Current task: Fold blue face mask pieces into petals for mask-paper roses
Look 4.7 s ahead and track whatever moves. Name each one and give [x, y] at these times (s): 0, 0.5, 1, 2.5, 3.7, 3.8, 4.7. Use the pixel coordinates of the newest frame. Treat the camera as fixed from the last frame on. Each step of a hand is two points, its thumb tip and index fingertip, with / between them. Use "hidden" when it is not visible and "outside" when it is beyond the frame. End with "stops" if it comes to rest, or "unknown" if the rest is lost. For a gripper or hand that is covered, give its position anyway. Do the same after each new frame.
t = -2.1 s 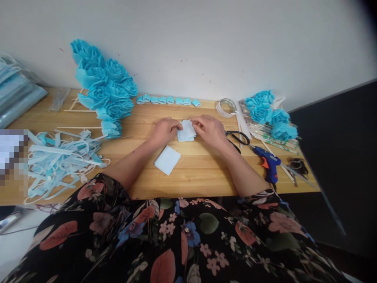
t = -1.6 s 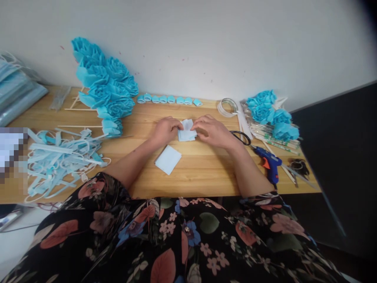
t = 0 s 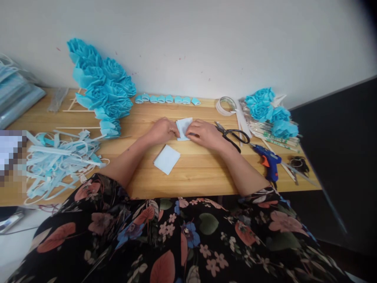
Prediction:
folded pale blue mask piece: [167, 159] [167, 159] [167, 159] [169, 159] [188, 132] [187, 132] [187, 129]
left hand: [172, 132]/[178, 139] [172, 133]/[178, 139] [170, 131]/[178, 137] [171, 132]/[180, 137] [168, 125]/[176, 128] [169, 125]/[177, 128] [170, 131]/[179, 135]
right hand: [187, 135]/[186, 138] [189, 133]/[186, 136] [186, 137]/[185, 140] [173, 148]/[186, 151] [186, 127]/[182, 113] [186, 127]/[181, 114] [171, 152]/[176, 149]

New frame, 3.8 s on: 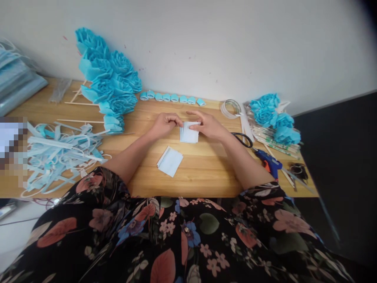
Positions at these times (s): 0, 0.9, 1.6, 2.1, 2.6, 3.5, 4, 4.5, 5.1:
folded pale blue mask piece: [171, 162] [171, 162] [172, 158] [182, 141] [188, 127] [196, 129] [191, 131] [190, 132] [192, 129]
left hand: [173, 125]/[181, 128] [174, 131]/[182, 135] [173, 130]/[185, 133] [190, 128]/[194, 121] [187, 121]/[188, 103] [174, 121]/[183, 114] [175, 124]/[185, 124] [177, 130]/[186, 135] [179, 131]/[189, 135]
right hand: [190, 128]/[186, 114] [174, 152]/[179, 149] [176, 148]/[176, 147] [187, 134]/[187, 127] [186, 135]/[188, 132] [194, 122]/[191, 113] [190, 124]/[185, 115] [195, 126]/[191, 117] [174, 153]/[174, 149]

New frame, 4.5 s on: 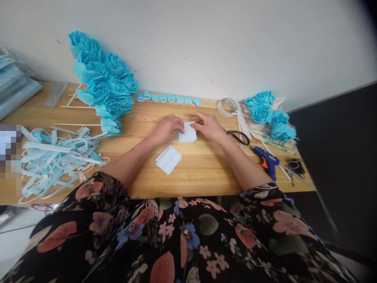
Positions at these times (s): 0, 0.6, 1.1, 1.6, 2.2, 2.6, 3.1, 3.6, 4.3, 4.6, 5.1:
folded pale blue mask piece: [168, 160] [168, 160] [170, 161] [184, 117] [197, 120] [189, 128] stops
left hand: [175, 130]/[183, 135] [177, 131]/[186, 134] [176, 131]/[186, 134] [176, 109]/[185, 119] [182, 120]/[185, 110] [177, 122]/[184, 111] [175, 120]/[182, 109] [178, 132]/[188, 136] [179, 131]/[188, 135] [178, 130]/[188, 133] [177, 128]/[189, 128]
right hand: [192, 125]/[188, 117] [172, 153]/[173, 149] [172, 152]/[174, 155] [192, 122]/[195, 124] [198, 119]/[204, 111] [191, 126]/[195, 120] [191, 131]/[193, 123] [195, 129]/[195, 117] [173, 149]/[168, 151] [174, 151]/[174, 153] [176, 149]/[177, 151]

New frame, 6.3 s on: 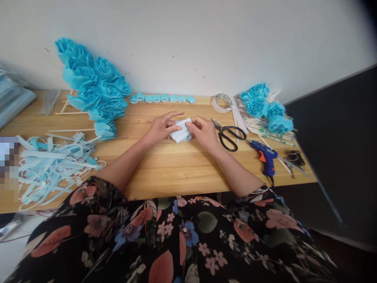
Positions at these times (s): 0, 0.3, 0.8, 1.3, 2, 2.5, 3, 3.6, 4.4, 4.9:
folded pale blue mask piece: [181, 130] [186, 131] [184, 138] [188, 133] [200, 131] [192, 127] [188, 128] [197, 115] [184, 129] [183, 132]
left hand: [182, 129]/[184, 114] [184, 135]/[186, 113] [185, 126]/[179, 131] [180, 124]/[177, 130] [182, 118]/[176, 128] [188, 126]/[187, 108] [188, 128]/[188, 111] [180, 123]/[181, 112] [168, 124]/[178, 115] [170, 126]/[181, 125]
right hand: [186, 124]/[187, 127] [189, 120]/[189, 123] [184, 126]/[183, 126] [188, 125]/[188, 122] [196, 117]/[193, 114] [191, 124]/[189, 109] [189, 124]/[189, 105] [202, 109]/[202, 111] [183, 124]/[182, 112] [181, 126]/[178, 113]

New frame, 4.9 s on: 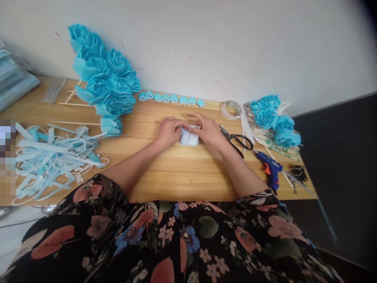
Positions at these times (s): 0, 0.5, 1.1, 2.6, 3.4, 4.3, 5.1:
stack of folded blue mask pieces: [189, 137] [189, 137] [189, 137] [189, 137] [189, 137] [190, 134] [189, 123]
folded pale blue mask piece: [190, 135] [191, 134] [205, 127] [198, 130] [191, 133] hidden hidden
left hand: [178, 128]/[189, 128] [178, 129]/[188, 130] [176, 128]/[186, 129] [174, 128]/[183, 130] [173, 126]/[183, 127] [178, 132]/[185, 137] [185, 127]/[184, 120]
right hand: [189, 129]/[187, 116] [198, 118]/[202, 133] [204, 123]/[207, 123] [202, 123]/[206, 125] [192, 127]/[192, 122] [192, 132]/[194, 131] [189, 129]/[188, 110]

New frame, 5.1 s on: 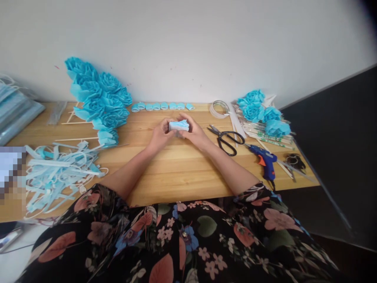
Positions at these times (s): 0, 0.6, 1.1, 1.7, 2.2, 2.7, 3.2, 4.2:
left hand: [176, 130]/[174, 124] [176, 129]/[175, 124] [179, 127]/[176, 123] [180, 125]/[180, 121] [164, 113]/[179, 117] [180, 124]/[181, 119] [176, 129]/[174, 129] [179, 128]/[177, 127]
right hand: [179, 132]/[177, 115] [177, 129]/[176, 121] [180, 127]/[180, 127] [175, 128]/[180, 132] [182, 122]/[184, 125] [182, 123]/[185, 126] [183, 129]/[183, 125] [180, 129]/[181, 129]

